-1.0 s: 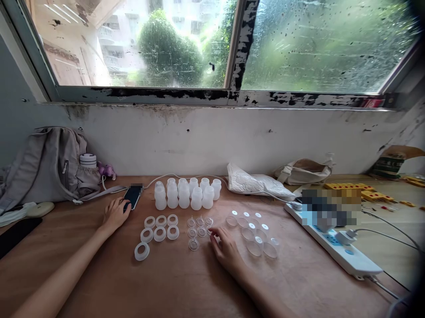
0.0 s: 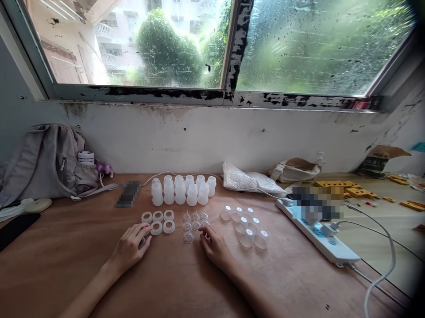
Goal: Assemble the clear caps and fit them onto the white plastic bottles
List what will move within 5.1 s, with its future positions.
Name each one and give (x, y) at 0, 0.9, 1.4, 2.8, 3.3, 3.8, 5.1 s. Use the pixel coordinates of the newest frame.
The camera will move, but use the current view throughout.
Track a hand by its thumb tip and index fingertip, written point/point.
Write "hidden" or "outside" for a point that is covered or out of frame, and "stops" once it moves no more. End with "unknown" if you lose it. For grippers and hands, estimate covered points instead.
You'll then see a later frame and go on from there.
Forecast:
white plastic collar ring: (141, 240) (139, 243) (139, 243) (188, 235) (186, 240) (189, 244) (191, 241)
clear silicone nipple: (188, 237) (187, 238) (194, 235) (194, 233) (194, 235) (195, 241) (192, 240)
left hand: (149, 239)/(154, 231) (145, 244)/(151, 233) (145, 243)/(149, 229) (196, 242)/(195, 222) (194, 244)/(192, 228) (195, 248)/(196, 231) (190, 241)/(190, 242)
right hand: (204, 236)/(199, 233) (192, 239)/(188, 235) (196, 238)/(194, 233) (201, 243)/(195, 228) (202, 239)/(198, 226) (197, 236)/(195, 235) (194, 238)/(194, 240)

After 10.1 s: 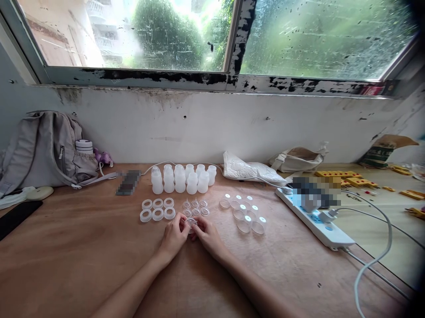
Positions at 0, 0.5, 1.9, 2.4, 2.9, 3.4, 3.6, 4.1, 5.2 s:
white plastic collar ring: (191, 224) (191, 226) (192, 222) (191, 224) (191, 222) (189, 223) (188, 222) (187, 218) (213, 208)
clear silicone nipple: (191, 223) (192, 224) (192, 222) (192, 223) (192, 222) (193, 223) (193, 222) (193, 218) (216, 209)
left hand: (188, 222)/(188, 223) (189, 222)/(191, 222) (192, 225)/(190, 221) (191, 226)/(189, 222) (191, 224)/(190, 220) (188, 219)/(192, 215) (186, 217)/(193, 212) (192, 223)/(191, 214) (189, 189)/(189, 188)
right hand: (191, 223)/(188, 223) (193, 223)/(190, 222) (192, 223)/(187, 222) (192, 226)/(186, 225) (192, 223)/(188, 218) (197, 218)/(193, 215) (195, 218)/(194, 217) (197, 218)/(196, 220) (221, 204)/(217, 209)

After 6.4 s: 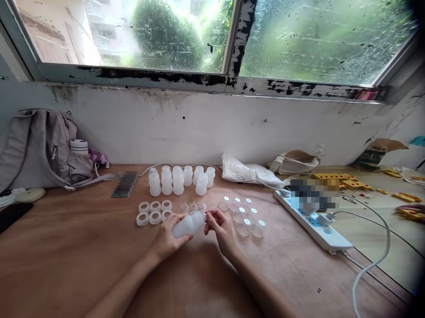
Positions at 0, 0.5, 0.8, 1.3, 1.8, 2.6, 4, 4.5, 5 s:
white plastic collar ring: (200, 218) (197, 221) (198, 222) (198, 222) (199, 225) (200, 227) (206, 230) (199, 219) (192, 210)
clear silicone nipple: (204, 216) (203, 218) (203, 219) (204, 219) (205, 222) (206, 224) (211, 226) (203, 215) (196, 206)
white plastic bottle: (186, 226) (182, 231) (183, 233) (183, 232) (184, 235) (186, 238) (196, 247) (192, 237) (182, 221)
left hand: (191, 236)/(189, 218) (188, 233)/(190, 222) (188, 233)/(191, 226) (188, 233)/(191, 222) (191, 236)/(192, 224) (192, 239)/(193, 229) (205, 254)/(201, 230) (193, 242)/(191, 223) (185, 228)/(181, 213)
right hand: (208, 214)/(207, 216) (206, 215)/(204, 216) (206, 215)/(205, 217) (208, 214)/(208, 219) (207, 214)/(210, 223) (206, 214)/(213, 228) (203, 223)/(198, 215) (193, 216)/(191, 213) (224, 198)/(220, 193)

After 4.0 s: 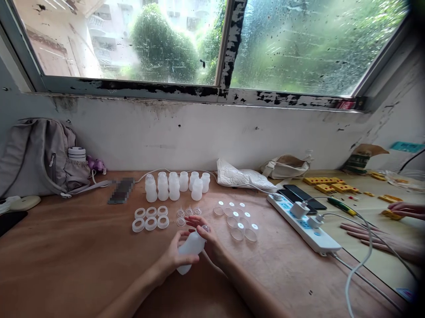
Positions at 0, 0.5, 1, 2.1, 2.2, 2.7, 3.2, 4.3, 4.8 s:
white plastic collar ring: (201, 234) (193, 224) (187, 215) (199, 234) (200, 237) (199, 247) (199, 250) (193, 180) hidden
clear silicone nipple: (205, 230) (198, 220) (191, 211) (206, 232) (207, 236) (206, 247) (206, 251) hidden hidden
white plastic bottle: (190, 251) (187, 241) (177, 226) (184, 239) (184, 241) (182, 247) (184, 250) (186, 191) (185, 189)
clear dome cap: (218, 209) (218, 209) (219, 207) (208, 231) (209, 236) (208, 247) (208, 251) (198, 176) hidden
left hand: (199, 258)/(195, 235) (187, 247)/(186, 227) (180, 233)/(176, 217) (187, 250)/(189, 228) (187, 252)/(190, 230) (184, 248)/(187, 234) (179, 248)/(183, 245) (166, 218)/(162, 209) (167, 224)/(161, 212)
right hand: (197, 227)/(192, 219) (187, 220)/(186, 217) (218, 203)/(215, 198) (210, 209)/(202, 225) (209, 209)/(202, 227) (201, 215)/(195, 237) (198, 220)/(195, 239) (198, 172)/(198, 174) (185, 171)/(187, 174)

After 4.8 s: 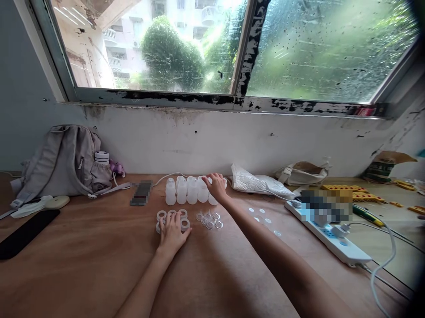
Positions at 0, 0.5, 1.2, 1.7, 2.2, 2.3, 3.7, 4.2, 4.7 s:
white plastic collar ring: (185, 224) (184, 225) (192, 225) (192, 222) (201, 229) (202, 231) (204, 233) (204, 236) (203, 238)
clear silicone nipple: hidden hidden (202, 226) (205, 232) (205, 232) (205, 231) (205, 231) (204, 233) (204, 237)
left hand: (189, 227)/(183, 215) (188, 227)/(184, 216) (195, 229)/(194, 218) (195, 226)/(191, 215) (202, 235)/(202, 221) (203, 237)/(204, 224) (204, 231)/(203, 229) (203, 230)/(202, 232) (205, 232)/(203, 237)
right hand: (204, 176)/(205, 179) (205, 179)/(206, 176) (208, 228)/(201, 225) (210, 231)/(204, 225) (205, 239)/(204, 237) (212, 230)/(206, 228) (206, 230)/(204, 227) (205, 230)/(203, 232) (205, 231)/(204, 236)

